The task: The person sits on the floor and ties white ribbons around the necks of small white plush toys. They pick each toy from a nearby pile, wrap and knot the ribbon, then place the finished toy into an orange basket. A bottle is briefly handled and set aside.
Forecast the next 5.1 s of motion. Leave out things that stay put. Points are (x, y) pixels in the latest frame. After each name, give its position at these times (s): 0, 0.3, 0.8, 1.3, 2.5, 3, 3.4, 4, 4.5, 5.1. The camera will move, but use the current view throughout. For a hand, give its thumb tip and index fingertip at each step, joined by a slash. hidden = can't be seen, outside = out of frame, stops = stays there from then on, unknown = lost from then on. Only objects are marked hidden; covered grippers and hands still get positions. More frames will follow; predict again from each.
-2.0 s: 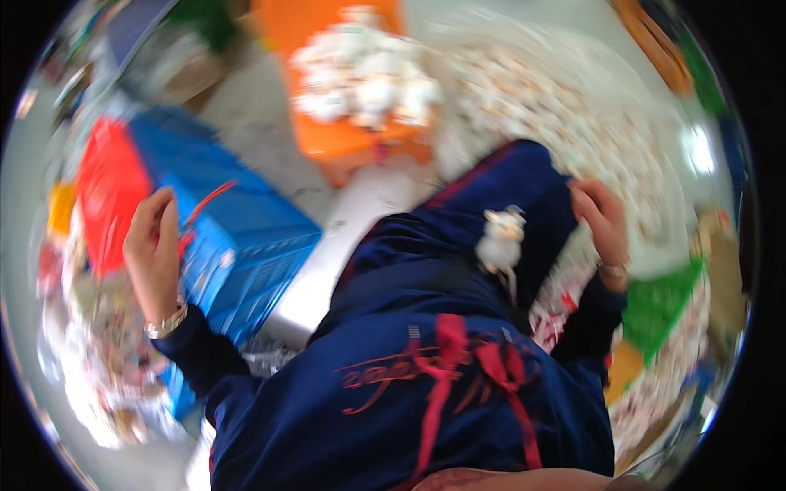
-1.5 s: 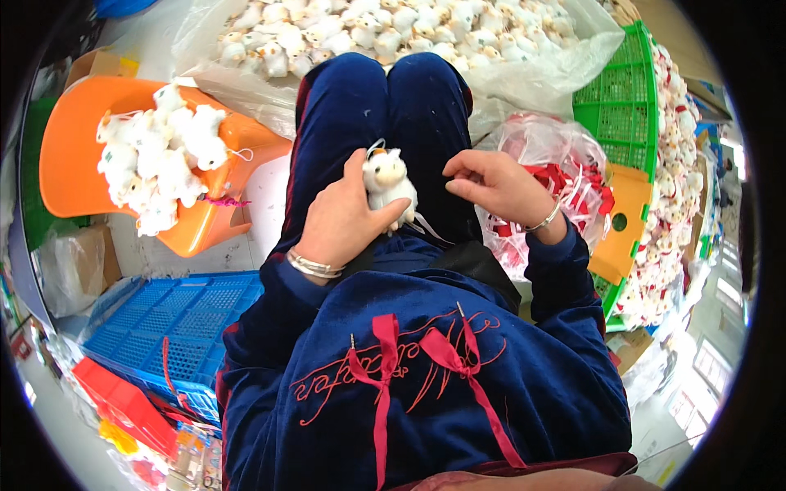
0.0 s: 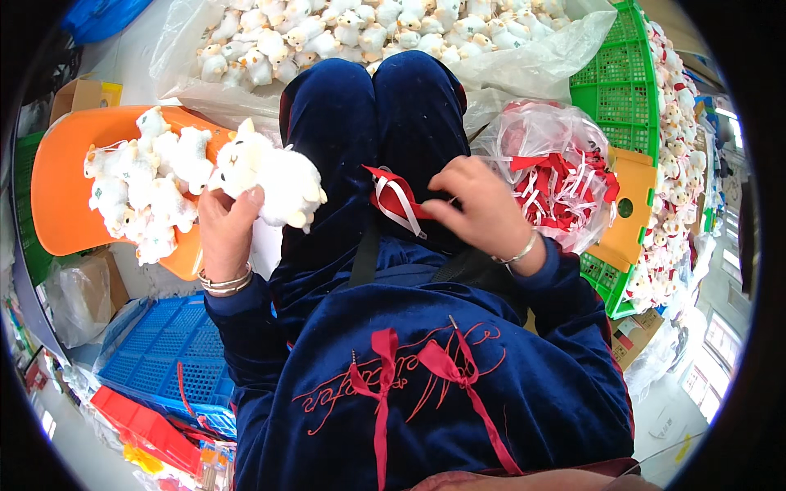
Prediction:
small white plush goat: (270, 179) (269, 205) (337, 276) (407, 273) (415, 232) (412, 233) (411, 230) (417, 227) stops
red cape with white ribbons: (398, 203) (417, 226) (405, 175) hidden (386, 241) (441, 218) (382, 234) (393, 223) (400, 212) (415, 206)
left hand: (252, 188)/(244, 155) (244, 212)/(242, 173) (327, 304)/(340, 222) (390, 297)/(424, 231) (413, 251)/(399, 229) (413, 253)/(409, 232) (410, 242)/(400, 234) (408, 237)/(395, 232) (404, 224)/(397, 215) (416, 209)/(420, 207)
right hand: (432, 205)/(439, 192) (440, 237)/(438, 227) (439, 204)/(434, 198) (426, 272)/(400, 259) (414, 254)/(408, 218) (429, 231)/(432, 222) (433, 215)/(426, 217) (436, 207)/(442, 209) (427, 205)/(426, 199) (422, 221)/(418, 212)

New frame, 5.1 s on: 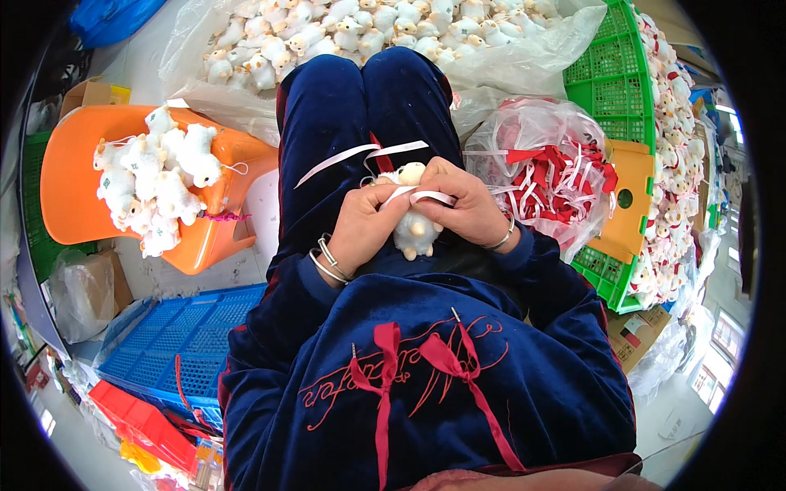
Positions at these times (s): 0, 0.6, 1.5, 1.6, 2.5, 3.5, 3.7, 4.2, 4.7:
left hand: (411, 196)/(415, 197) (413, 200)/(409, 197) (406, 195)/(403, 198) (406, 193)/(402, 197) (403, 178)/(405, 180) (411, 204)/(407, 200) (413, 204)/(406, 201) (406, 205)/(400, 203) (404, 212)/(400, 208)
right hand: (417, 208)/(412, 199) (424, 176)/(419, 167) (427, 183)/(423, 173) (430, 187)/(431, 179) (428, 203)/(418, 199) (420, 184)/(428, 177) (418, 188)/(419, 177) (436, 194)/(437, 187) (431, 163)/(439, 187)

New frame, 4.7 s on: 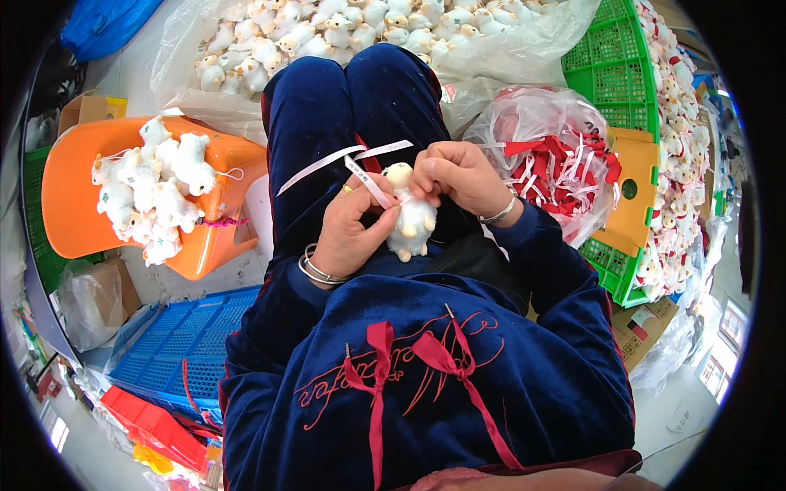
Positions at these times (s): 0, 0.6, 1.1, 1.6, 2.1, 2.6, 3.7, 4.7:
small white plush goat: (409, 214) (413, 209) (396, 205) (396, 206) (398, 205) stops
red cape with white ribbons: (394, 200) (403, 194) (403, 200) (401, 199) (396, 201) (395, 197) (401, 204) (401, 215)
left hand: (396, 213)/(392, 208) (384, 201)/(389, 196) (410, 226)/(410, 219) (400, 219)/(397, 216) (393, 205)/(395, 216) (383, 206)/(390, 194) (371, 220)/(383, 225) (405, 225)/(404, 240)
right hand: (422, 162)/(431, 186) (423, 167)/(430, 171) (403, 206)/(402, 192) (401, 204)/(404, 188) (397, 204)/(402, 187) (402, 200)/(401, 186) (405, 212)/(413, 185) (405, 216)/(406, 200)

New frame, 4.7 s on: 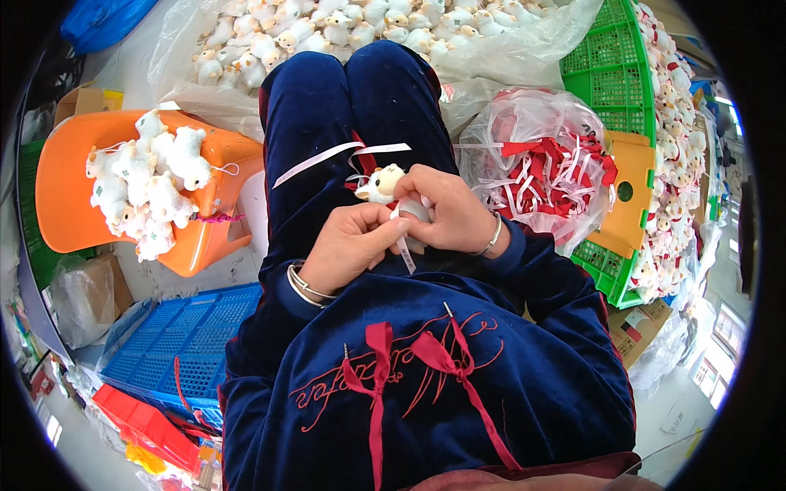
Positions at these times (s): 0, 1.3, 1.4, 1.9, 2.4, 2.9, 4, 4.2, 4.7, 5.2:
small white plush goat: (400, 205) (410, 208) (411, 209) (380, 176) (373, 107) (376, 106) (374, 115) stops
red cape with white ribbons: (399, 212) (411, 192) (412, 191) (396, 161) (391, 91) (395, 92) (390, 100) (387, 101) stops
left hand: (402, 222)/(402, 238) (409, 199)/(404, 204) (409, 197)/(401, 201) (381, 172)/(374, 172) (382, 97)/(384, 88) (383, 98)/(385, 90) (375, 107)/(376, 104) (373, 108)/(375, 105) (373, 111)/(374, 102) (376, 104)/(377, 100)
right hand: (402, 214)/(404, 198) (411, 190)/(416, 187) (414, 192)/(415, 187) (393, 163)/(397, 162) (390, 89)/(393, 89) (395, 94)/(396, 92) (397, 92)/(388, 88) (395, 104)/(385, 93) (393, 106)/(380, 92) (390, 97)/(392, 97)

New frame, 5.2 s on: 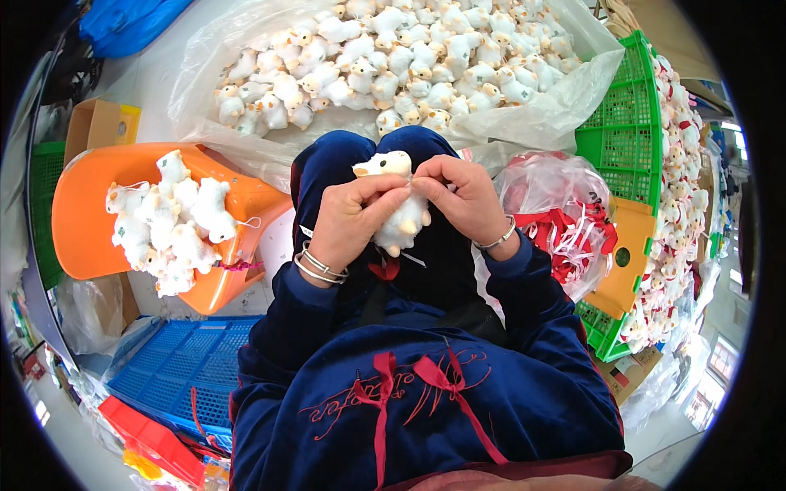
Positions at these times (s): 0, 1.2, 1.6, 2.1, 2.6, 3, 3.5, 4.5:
left hand: (402, 193)/(403, 186) (378, 200)/(379, 194) (393, 212)/(399, 207) (381, 203)/(379, 200) (385, 197)/(381, 193) (394, 193)/(392, 188) (403, 190)/(404, 185) (406, 187)/(405, 184)
right hand: (416, 185)/(417, 183) (415, 199)/(419, 195) (410, 173)/(413, 169) (412, 207)/(419, 221) (409, 223)/(411, 219) (422, 197)/(422, 200) (414, 187)/(414, 185) (410, 174)/(414, 171)

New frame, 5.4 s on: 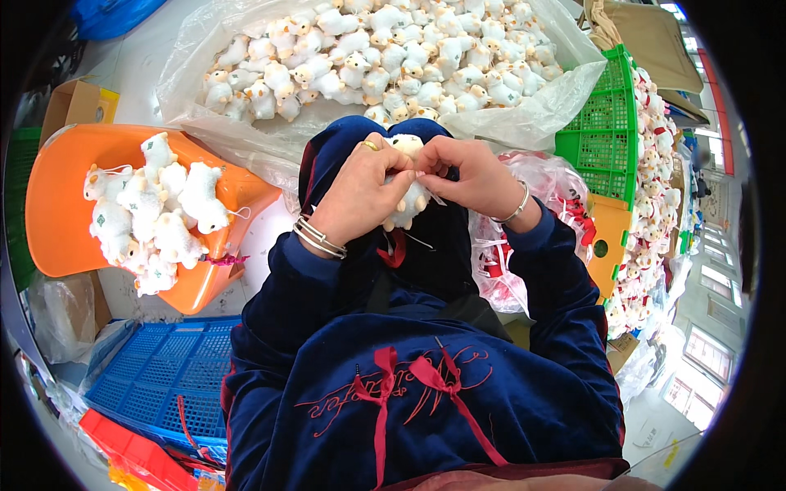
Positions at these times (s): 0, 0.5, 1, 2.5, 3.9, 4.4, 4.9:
left hand: (410, 174)/(408, 174) (409, 175)/(407, 175) (410, 174)/(405, 171) (403, 181)/(399, 178) (408, 185)/(406, 176) (407, 192)/(411, 181) (406, 184)/(411, 172)

